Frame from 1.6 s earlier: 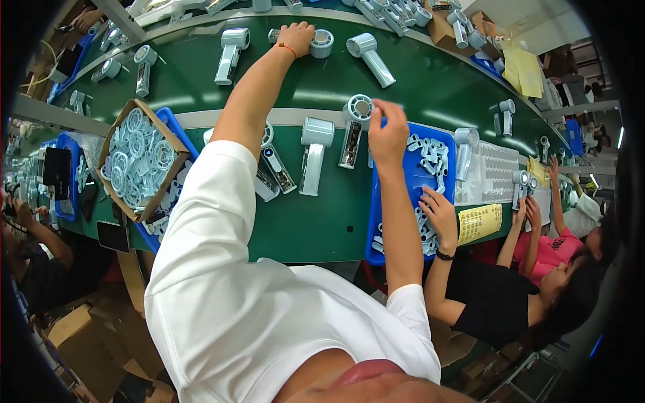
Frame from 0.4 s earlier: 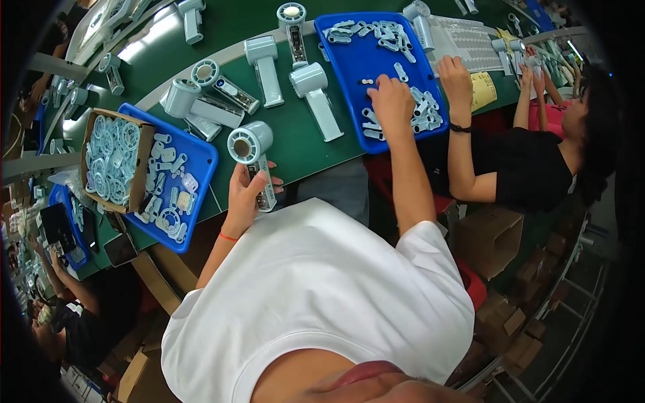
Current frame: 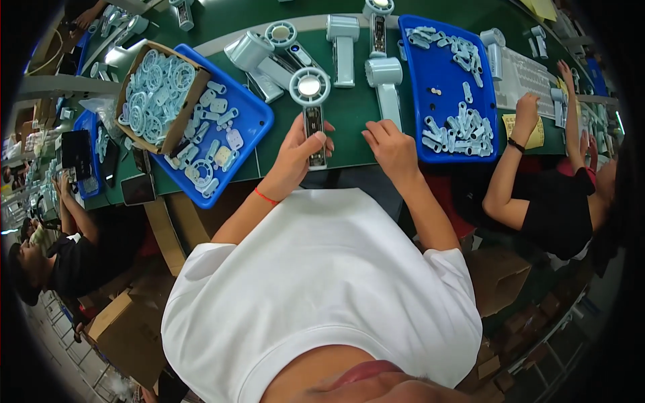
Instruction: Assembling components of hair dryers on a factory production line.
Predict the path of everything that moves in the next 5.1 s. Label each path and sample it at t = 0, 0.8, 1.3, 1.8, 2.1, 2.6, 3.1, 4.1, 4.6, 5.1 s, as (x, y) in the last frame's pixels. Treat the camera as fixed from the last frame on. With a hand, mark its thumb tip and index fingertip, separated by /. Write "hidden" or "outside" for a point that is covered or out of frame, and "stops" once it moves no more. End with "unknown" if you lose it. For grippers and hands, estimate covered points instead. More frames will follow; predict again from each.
pale blue hair dryer body: (312, 111) (344, 104) (343, 106) (346, 103) (369, 113) (310, 127) (329, 132) (312, 100) outside hidden
pale blue hair dryer body: hidden hidden hidden hidden hidden hidden hidden outside outside (242, 32)
small pale blue switch cover: hidden (351, 130) (348, 130) (347, 125) hidden hidden hidden (322, 123) hidden hidden
left hand: (321, 133)/(324, 118) (355, 154)/(325, 95) (352, 151)/(327, 99) (345, 143)/(330, 103) (331, 148)/(316, 102) (337, 165)/(346, 153) (332, 147)/(336, 123) (341, 120)/(323, 89) outside outside
right hand: (375, 126)/(377, 114) (349, 128)/(356, 121) (349, 127)/(356, 123) (344, 124)/(353, 116) (335, 137)/(337, 107) (331, 136)/(329, 109) (341, 147)/(342, 119) (333, 142)/(338, 108) (360, 178)/(357, 171) (369, 46)/(361, 36)

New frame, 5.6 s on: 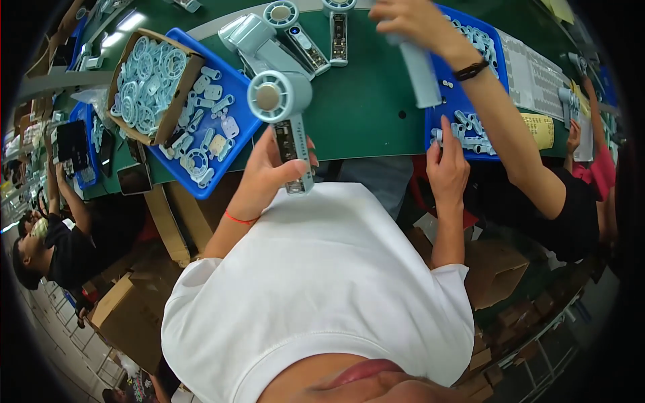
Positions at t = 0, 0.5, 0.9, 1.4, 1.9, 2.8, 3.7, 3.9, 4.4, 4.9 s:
pale blue hair dryer body: (285, 126) (321, 113) (343, 110) (344, 115) (347, 112) (370, 152) (374, 154) (374, 147) (384, 115) (349, 118)
pale blue hair dryer body: hidden hidden hidden hidden hidden outside (380, 22) stops
pale blue hair dryer body: hidden hidden hidden hidden hidden hidden outside outside (360, 2) (345, 41)
small pale blue switch cover: (437, 136) (368, 125) (351, 134) (349, 138) (346, 133) hidden hidden hidden hidden hidden
left hand: (307, 165)/(302, 127) (333, 146)/(321, 110) (352, 159)/(329, 105) (350, 156)/(326, 107) (343, 150)/(331, 113) outside outside outside (366, 43)/(346, 17) (338, 136)/(349, 105)
right hand: (423, 152)/(415, 135) (365, 131)/(367, 115) (349, 137)/(356, 122) (350, 136)/(355, 129) (344, 131)/(350, 127) (337, 154)/(352, 129) (344, 156)/(348, 139) (344, 151)/(359, 125) (357, 127)/(370, 102) (352, 138)/(353, 100)

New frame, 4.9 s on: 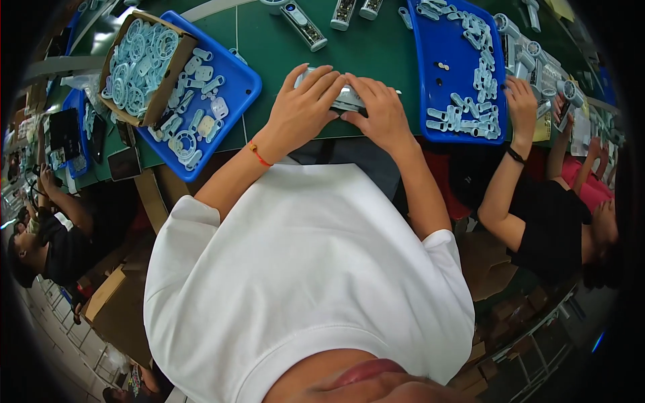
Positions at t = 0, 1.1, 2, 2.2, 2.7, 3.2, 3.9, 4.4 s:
pale blue hair dryer body: (343, 94) (342, 91) (362, 75) (358, 77) (366, 83) (366, 83) (369, 88) (363, 85)
small pale blue switch cover: hidden hidden (360, 92) (361, 97) (364, 105) (359, 107) (359, 110) (357, 105)
left hand: (332, 113)/(343, 80) (336, 104)/(346, 78) (340, 117)/(331, 77) (356, 133)/(338, 71) (348, 136)/(346, 76) (355, 129)/(341, 79) (356, 126)/(344, 85) (350, 120)/(339, 86)
right hand: (347, 116)/(347, 76) (348, 106)/(352, 75) (338, 109)/(341, 70) (339, 117)/(341, 72) (357, 116)/(345, 82) (367, 96)/(351, 93) (370, 94)/(357, 107) (361, 104)/(346, 106)

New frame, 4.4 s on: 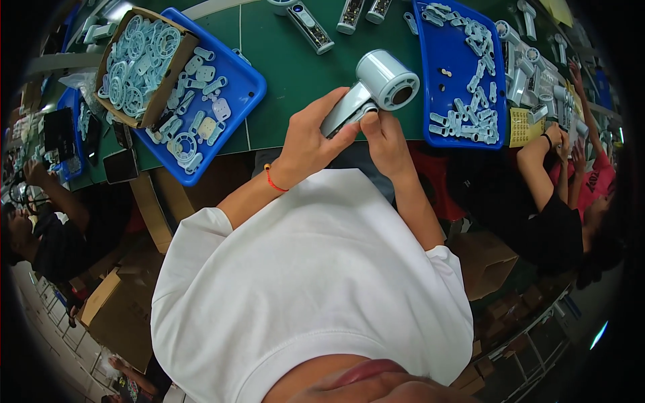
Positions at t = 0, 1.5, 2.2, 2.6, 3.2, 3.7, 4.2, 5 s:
pale blue hair dryer body: (371, 93) (344, 102) (345, 100) (339, 110) (337, 124) (338, 127) (341, 124) (359, 81)
pale blue hair dryer body: hidden hidden hidden outside outside (326, 4) stops
pale blue hair dryer body: hidden hidden hidden hidden outside outside outside (252, 24)
left hand: (357, 127)/(346, 92) (343, 115)/(353, 93) (346, 113)/(353, 89) (333, 35)/(340, 22) outside outside outside (358, 132)/(344, 77)
right hand: (371, 113)/(352, 112) (354, 117)/(361, 95) (356, 116)/(364, 96) (353, 127)/(357, 97) (347, 139)/(355, 112) (346, 141)/(355, 114) (350, 139)/(361, 111) (359, 116)/(352, 94)

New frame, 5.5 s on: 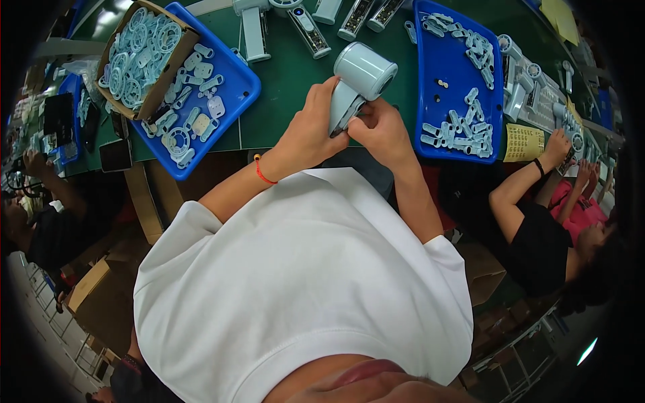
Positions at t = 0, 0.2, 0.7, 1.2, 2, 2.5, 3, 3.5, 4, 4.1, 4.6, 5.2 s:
pale blue hair dryer body: (355, 88) (362, 90) (350, 90) (348, 93) (353, 88) (352, 89) (387, 129) (383, 133) (384, 129) (394, 129) (339, 98) (341, 97)
pale blue hair dryer body: hidden hidden hidden hidden hidden hidden outside outside outside (362, 0) (357, 30) (357, 30)
small pale blue switch cover: (353, 111) (359, 114) (345, 99) (338, 99) (352, 108) (349, 109) hidden hidden hidden hidden hidden hidden
left hand: (345, 132)/(338, 77) (350, 135)/(343, 79) (351, 118)/(352, 90) (342, 114)/(357, 99) (352, 127)/(336, 78) (348, 126)/(341, 90) (323, 73)/(333, 51) outside outside (354, 6)/(376, 6) (342, 123)/(355, 96) (337, 114)/(351, 90)
right hand: (352, 122)/(348, 99) (362, 116)/(358, 99) (367, 106)/(366, 94) (364, 111)/(364, 96) (354, 110)/(353, 110) (356, 103)/(357, 104) (360, 114)/(367, 106) (351, 122)/(358, 115) (352, 120)/(362, 113) (356, 121)/(366, 112) (349, 124)/(354, 88) (349, 116)/(356, 92)

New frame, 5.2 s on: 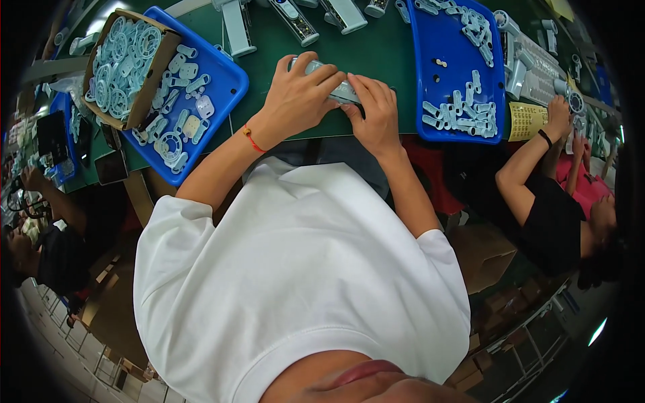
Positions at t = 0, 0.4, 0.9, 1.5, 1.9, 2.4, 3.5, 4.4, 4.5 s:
pale blue hair dryer body: (333, 84) (332, 84) (336, 84) (336, 84) (327, 68) (294, 68) (310, 74) (301, 78) (304, 77)
pale blue hair dryer body: outside outside outside outside outside outside (219, 29) stops
left hand: (331, 102)/(342, 76) (328, 99)/(342, 74) (329, 98)/(341, 73) (334, 98)/(343, 74) (338, 105)/(337, 87) (308, 87)/(295, 63) (314, 104)/(305, 85) (308, 101)/(297, 78) (309, 100)/(300, 77)
right hand: (344, 103)/(349, 77) (344, 103)/(351, 75) (349, 103)/(349, 74) (351, 102)/(354, 75) (330, 111)/(351, 70) (313, 109)/(312, 67) (236, 4)/(202, 18) outside outside

